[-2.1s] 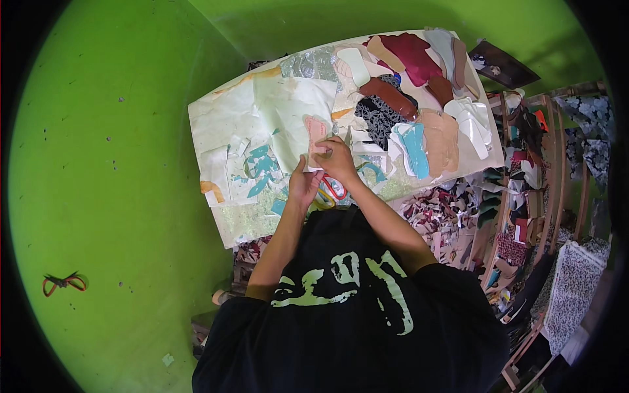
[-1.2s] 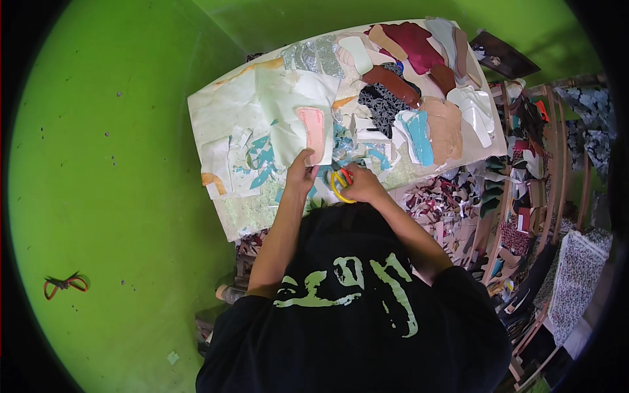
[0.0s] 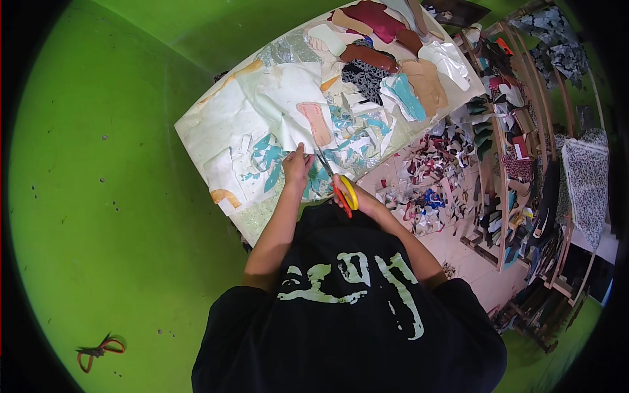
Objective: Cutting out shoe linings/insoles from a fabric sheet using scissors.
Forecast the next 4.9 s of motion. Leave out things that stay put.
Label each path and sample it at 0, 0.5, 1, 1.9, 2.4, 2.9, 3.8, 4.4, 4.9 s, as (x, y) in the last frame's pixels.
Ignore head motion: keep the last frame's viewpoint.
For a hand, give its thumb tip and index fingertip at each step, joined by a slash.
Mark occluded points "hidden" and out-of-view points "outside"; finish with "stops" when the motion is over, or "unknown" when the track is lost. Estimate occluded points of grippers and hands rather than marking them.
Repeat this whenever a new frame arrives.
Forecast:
red and yellow handled scissors: (334, 180) (323, 170) (315, 158) (313, 151) (312, 148) (312, 148) (317, 136) (319, 131) (366, 140)
pink insole template: (316, 122) (316, 122) (310, 114) (335, 119) stops
left hand: (300, 143)/(304, 150) (304, 146)/(305, 147) (299, 132)/(297, 134) (303, 135)/(302, 137) (301, 133)/(301, 136) (304, 134)/(303, 138) (311, 141)/(308, 141) (308, 139)/(305, 138) (281, 120)/(271, 126)
right hand: (336, 175)/(333, 192) (324, 158)/(322, 176) (316, 146)/(316, 172) (315, 137)/(309, 165) (316, 134)/(308, 164) (315, 134)/(310, 156) (317, 119)/(314, 143) (318, 115)/(314, 137) (372, 133)/(365, 160)

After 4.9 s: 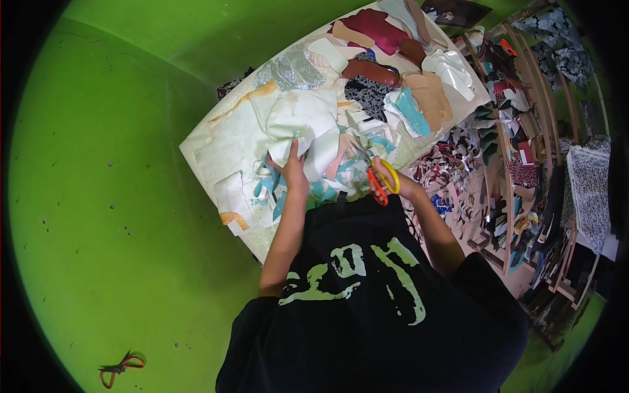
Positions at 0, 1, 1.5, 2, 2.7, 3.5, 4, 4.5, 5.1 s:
red and yellow handled scissors: (371, 165) (354, 143) (315, 152) (314, 142) (310, 131) (301, 113) (300, 103) (350, 114) (359, 143)
pale green fabric sheet: (299, 126) (301, 128) (299, 130) (296, 128) (292, 125) (283, 127) (283, 129) (275, 135) (278, 141)
white fabric lining piece: hidden hidden hidden hidden hidden hidden hidden (327, 134) (324, 113)
left hand: (286, 143)/(277, 147) (308, 149)/(320, 149) (281, 172)/(286, 173) (280, 169)/(294, 164) (282, 169)/(295, 161) (283, 172)/(295, 166) (284, 173)/(296, 167) (258, 160)/(273, 144) (317, 135)/(320, 133)
right hand: (378, 156)/(370, 182) (355, 128)/(350, 159) (315, 137)/(313, 166) (312, 129)/(310, 148) (303, 119)/(301, 132) (295, 103)/(287, 113) (294, 89)/(287, 105) (342, 105)/(344, 119) (350, 141)/(364, 141)

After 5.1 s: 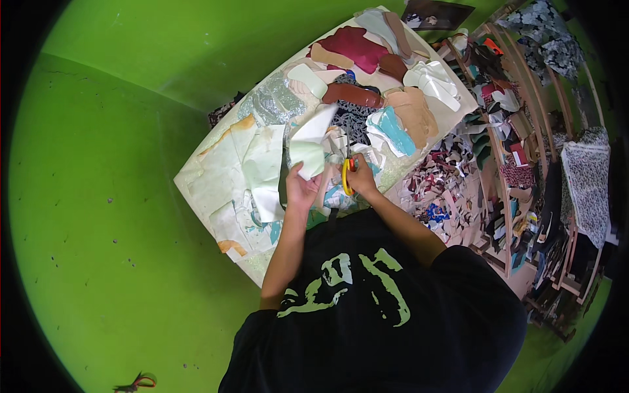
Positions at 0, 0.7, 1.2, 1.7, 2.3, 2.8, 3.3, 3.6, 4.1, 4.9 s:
red and yellow handled scissors: (348, 166) (351, 173) (349, 177) (346, 196) (339, 200) (341, 199) (339, 206) (358, 203) (346, 226) (341, 249)
pink insole template: (331, 174) (346, 203) (315, 197) (322, 193) (320, 192) (319, 192) (322, 206) (318, 208) (306, 223) (305, 244)
white fabric lining piece: (311, 140) (309, 175) (308, 167) (309, 168) (306, 166) (306, 165) (309, 178) (310, 182) (300, 195) (308, 223)
left hand: (305, 163)/(309, 159) (317, 214)/(314, 203) (316, 207)/(319, 203) (325, 208)/(326, 205) (323, 209)/(323, 205) (326, 213)/(320, 203) (322, 194)/(321, 189) (317, 196)/(312, 187) (307, 209)/(300, 194) (310, 235)/(293, 200)
right hand: (339, 166)/(353, 164) (348, 177)/(354, 166) (336, 183)/(353, 171) (336, 202)/(347, 193) (331, 207)/(343, 198) (333, 206)/(347, 192) (331, 216)/(340, 201) (349, 210)/(355, 203) (345, 237)/(347, 229) (341, 261)/(345, 250)

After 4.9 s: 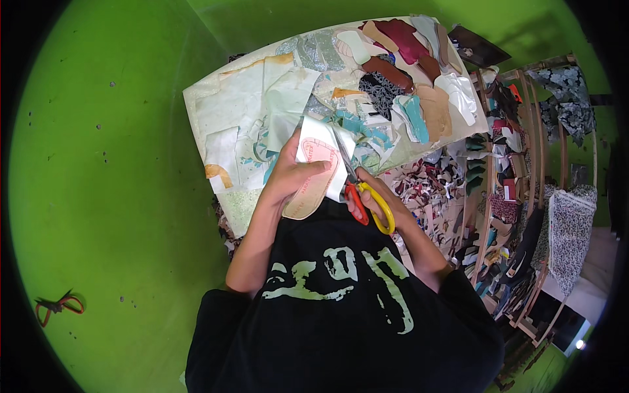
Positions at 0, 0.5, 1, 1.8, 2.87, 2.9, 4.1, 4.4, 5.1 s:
red and yellow handled scissors: (358, 187) (359, 187) (367, 192) (365, 188) (316, 149) (319, 145) (305, 157) (303, 157) (308, 155)
pink insole template: (313, 179) (311, 180) (304, 188) (303, 197) (266, 147) (268, 146) (239, 121) stops
white fabric lining piece: (329, 152) (327, 153) (329, 162) (325, 208) (271, 151) (273, 150) (244, 108) (245, 107) (241, 102)
left hand: (328, 165)/(318, 128) (329, 166)/(321, 128) (325, 175)/(326, 130) (326, 193)/(329, 114) (255, 128)/(241, 119) (250, 129)/(235, 122) (268, 127)/(218, 124) (270, 123)/(219, 126) (263, 123)/(210, 120)
right hand: (359, 195)/(357, 193) (362, 197)/(359, 195) (363, 209)/(371, 193) (360, 204)/(370, 192) (294, 182)/(299, 143) (296, 175)/(303, 140) (304, 176)/(305, 158) (304, 174)/(304, 159) (301, 173)/(314, 155)

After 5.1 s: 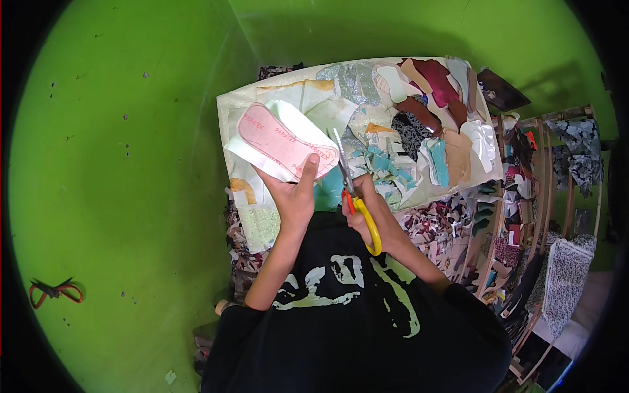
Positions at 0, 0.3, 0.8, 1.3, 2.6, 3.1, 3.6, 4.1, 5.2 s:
red and yellow handled scissors: (353, 196) (354, 196) (364, 201) (365, 209) (365, 212) (369, 213) (364, 210) (369, 209) (357, 210)
pink insole template: (285, 144) (289, 145) (298, 145) (301, 147) (323, 153) (330, 157) stops
white fabric lining piece: (293, 131) (297, 131) (309, 133) (318, 137) (338, 143) (344, 144) (340, 137) (349, 145) (343, 140)
left hand: (313, 158)/(256, 142) (318, 160)/(260, 143) (325, 165)/(275, 134) (324, 171)/(281, 129) (341, 184)/(310, 133) (349, 187)/(330, 135) (355, 182)/(329, 133) (357, 188)/(336, 136) (354, 182)/(326, 134)
right hand: (349, 215)/(356, 195) (356, 214)/(355, 205) (361, 222)/(365, 202) (362, 234)/(371, 210) (348, 229)/(363, 202) (353, 227)/(368, 204) (347, 223)/(364, 199) (378, 218)/(362, 204) (338, 223)/(348, 185)

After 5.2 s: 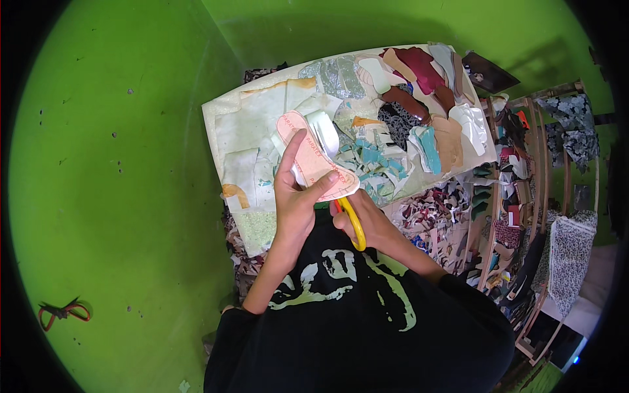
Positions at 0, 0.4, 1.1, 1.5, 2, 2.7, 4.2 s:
red and yellow handled scissors: (344, 205) (355, 214) (350, 179) (353, 173) (354, 175) (360, 174) (362, 195)
pink insole template: (313, 159) (316, 163) (320, 170) (327, 172) (328, 173) (318, 186) (322, 202)
white fabric lining piece: (322, 138) (322, 131) (314, 144) (320, 152) (320, 153) (299, 159) (301, 168)
left hand: (337, 178)/(306, 133) (341, 183)/(308, 136) (344, 197)/(319, 143) (347, 202)/(326, 145) (347, 203)/(327, 144) (319, 174)/(309, 147) (329, 178)/(324, 158)
right hand: (325, 221)/(334, 181) (324, 224)/(333, 183) (346, 212)/(355, 177) (357, 202)/(357, 171) (355, 198)/(357, 174) (340, 209)/(354, 178) (345, 232)/(367, 191)

